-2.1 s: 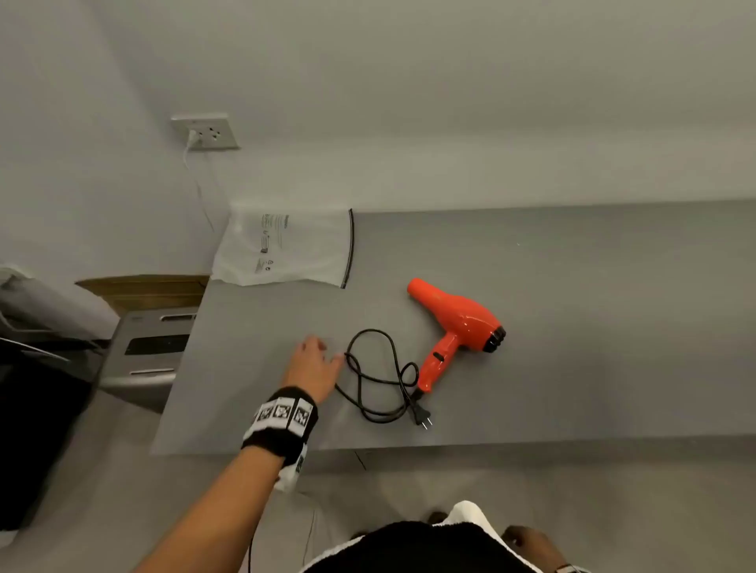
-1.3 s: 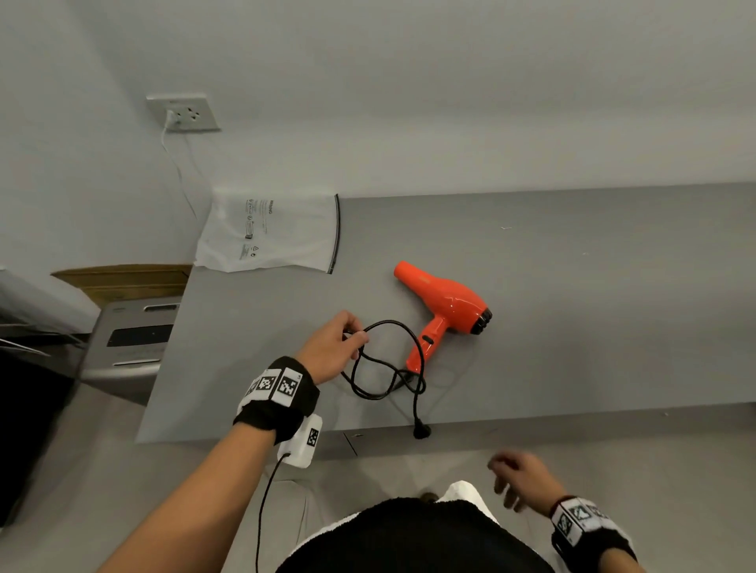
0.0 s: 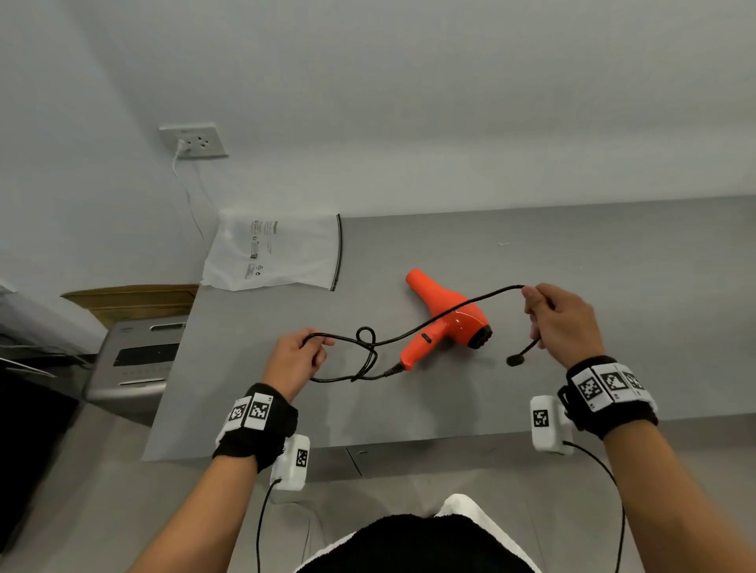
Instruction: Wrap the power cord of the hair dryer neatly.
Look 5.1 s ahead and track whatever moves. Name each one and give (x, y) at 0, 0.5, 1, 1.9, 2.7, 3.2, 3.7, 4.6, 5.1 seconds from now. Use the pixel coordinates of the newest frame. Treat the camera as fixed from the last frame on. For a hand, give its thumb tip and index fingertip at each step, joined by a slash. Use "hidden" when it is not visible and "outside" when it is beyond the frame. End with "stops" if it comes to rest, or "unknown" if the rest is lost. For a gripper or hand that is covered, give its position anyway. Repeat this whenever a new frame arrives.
orange hair dryer: (451, 315) (451, 315) (451, 315) (451, 315) (451, 315) (451, 315) (430, 332) (438, 328) (345, 364)
black power cord: (376, 345) (374, 345) (370, 344) (369, 346) (397, 342) (382, 339) (368, 284) (361, 244) (424, 202)
left hand: (315, 339)/(331, 345) (339, 332)/(355, 343) (381, 326)/(369, 291) (374, 329)/(382, 343) (326, 307)/(337, 325) (317, 285)/(335, 294) (319, 238)/(318, 209) (406, 271)/(418, 280) (319, 254)/(334, 269)
right hand: (529, 287)/(530, 314) (495, 270)/(492, 296) (399, 282)/(394, 306) (371, 350)/(373, 362) (488, 292)/(500, 272) (410, 345)/(399, 337) (405, 299)/(408, 311) (423, 214)/(418, 236) (537, 167)/(527, 191)

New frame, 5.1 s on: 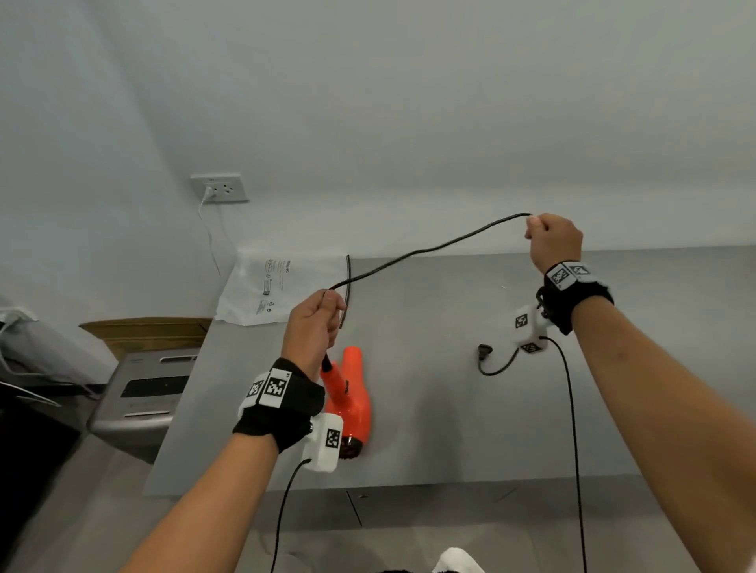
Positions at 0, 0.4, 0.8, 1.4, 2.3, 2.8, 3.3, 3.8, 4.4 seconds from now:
orange hair dryer: (350, 402) (352, 400) (358, 407) (365, 415) (375, 421) stops
black power cord: (428, 249) (406, 331) (403, 345) (381, 329) (378, 331) (403, 324) (401, 344) (375, 339) (398, 351)
left hand: (329, 295)/(343, 309) (357, 302)/(371, 315) (353, 299)/(367, 285) (382, 312)/(404, 317) (387, 312)/(392, 290) (409, 324)/(409, 348) (391, 306)/(378, 345) (386, 316)/(396, 299) (398, 300)/(400, 343)
right hand: (532, 220)/(524, 240) (421, 293)/(407, 255) (365, 357)/(372, 373) (391, 319)/(398, 318) (397, 361)/(393, 347) (436, 317)/(412, 310) (406, 323)/(395, 322) (382, 352)/(389, 376) (411, 336)/(396, 326)

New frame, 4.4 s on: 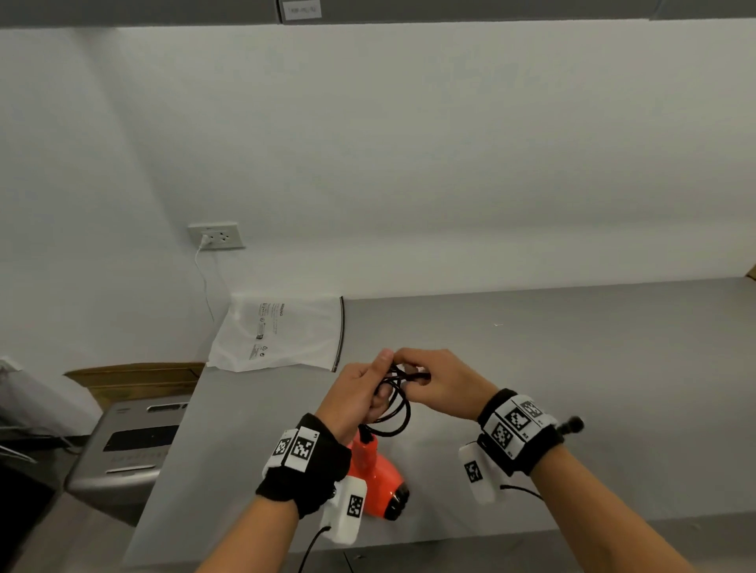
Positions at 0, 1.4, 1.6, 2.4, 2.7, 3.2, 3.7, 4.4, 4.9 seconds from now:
orange hair dryer: (377, 479) (357, 459) (361, 461) (366, 465) (370, 466) (369, 471) (374, 464) (369, 464) (367, 465)
black power cord: (393, 399) (376, 363) (391, 365) (388, 376) (398, 381) (387, 391) (386, 375) (382, 380) (385, 387)
left hand: (391, 348)/(395, 391) (353, 344)/(359, 363) (368, 349)/(374, 367) (362, 350)/(369, 370) (375, 355)/(381, 375) (367, 359)/(375, 379) (366, 347)/(375, 368) (365, 349)/(377, 370) (375, 356)/(385, 376)
right hand: (406, 383)/(390, 374) (424, 411)/(424, 417) (404, 361)/(400, 356) (380, 425)/(379, 420) (383, 413)/(383, 421) (467, 444)/(466, 455) (400, 365)/(398, 370) (390, 412)/(385, 395) (390, 415)/(382, 397)

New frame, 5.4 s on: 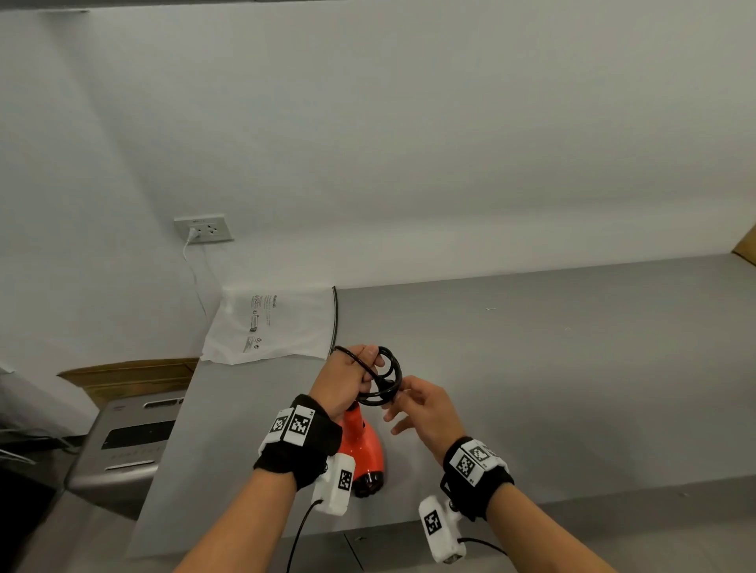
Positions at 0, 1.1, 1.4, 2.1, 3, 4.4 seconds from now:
black power cord: (379, 375) (382, 369) (385, 369) (389, 369) (372, 373) (386, 357)
left hand: (374, 345)/(383, 365) (371, 339)/(379, 362) (374, 341)/(380, 363) (377, 342)/(383, 364) (350, 336)/(360, 348) (387, 344)/(391, 354)
right hand: (399, 396)/(387, 395) (391, 383)/(387, 365) (398, 389)/(392, 363) (406, 386)/(394, 361) (436, 468)/(440, 474) (392, 380)/(395, 400)

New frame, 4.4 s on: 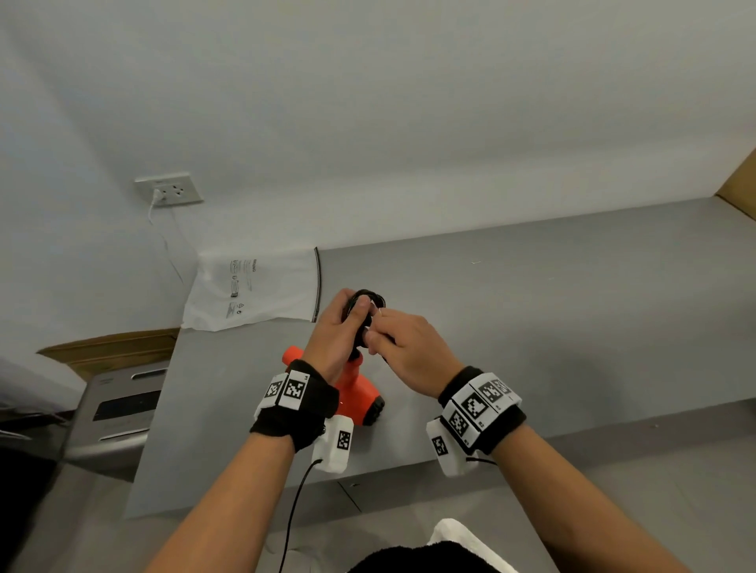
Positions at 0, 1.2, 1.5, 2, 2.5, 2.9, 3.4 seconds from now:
orange hair dryer: (354, 392) (347, 392) (347, 396) (354, 399) (364, 393) (373, 390) (376, 383)
black power cord: (366, 312) (370, 322) (369, 321) (369, 322) (376, 321) (378, 306) (432, 338)
left hand: (367, 298)/(372, 308) (283, 273)/(286, 260) (359, 288)/(359, 286) (368, 299)/(352, 294) (361, 290)/(365, 272) (384, 291)/(382, 271) (382, 395)/(384, 360)
right hand: (372, 334)/(376, 353) (391, 307)/(381, 311) (381, 300)/(372, 305) (377, 307)/(364, 301) (388, 307)/(383, 295) (378, 327)/(379, 288) (454, 347)/(441, 328)

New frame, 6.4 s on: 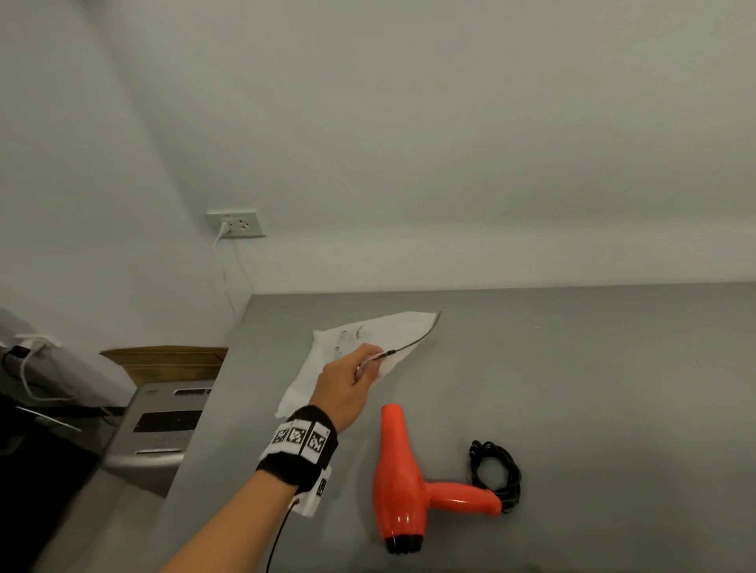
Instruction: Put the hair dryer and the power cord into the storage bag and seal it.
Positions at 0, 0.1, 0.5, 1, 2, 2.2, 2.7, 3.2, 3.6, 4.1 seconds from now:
orange hair dryer: (404, 486) (404, 486) (404, 486) (404, 486) (404, 486) (404, 486) (404, 486) (405, 490) (415, 443) (435, 388)
black power cord: (495, 474) (495, 474) (495, 474) (495, 474) (495, 474) (495, 474) (495, 470) (496, 467) (490, 495) (479, 550)
translucent white zip storage bag: hidden hidden (403, 433) (384, 435) (381, 466) (372, 462) (382, 456) (328, 448) (316, 426) (300, 412)

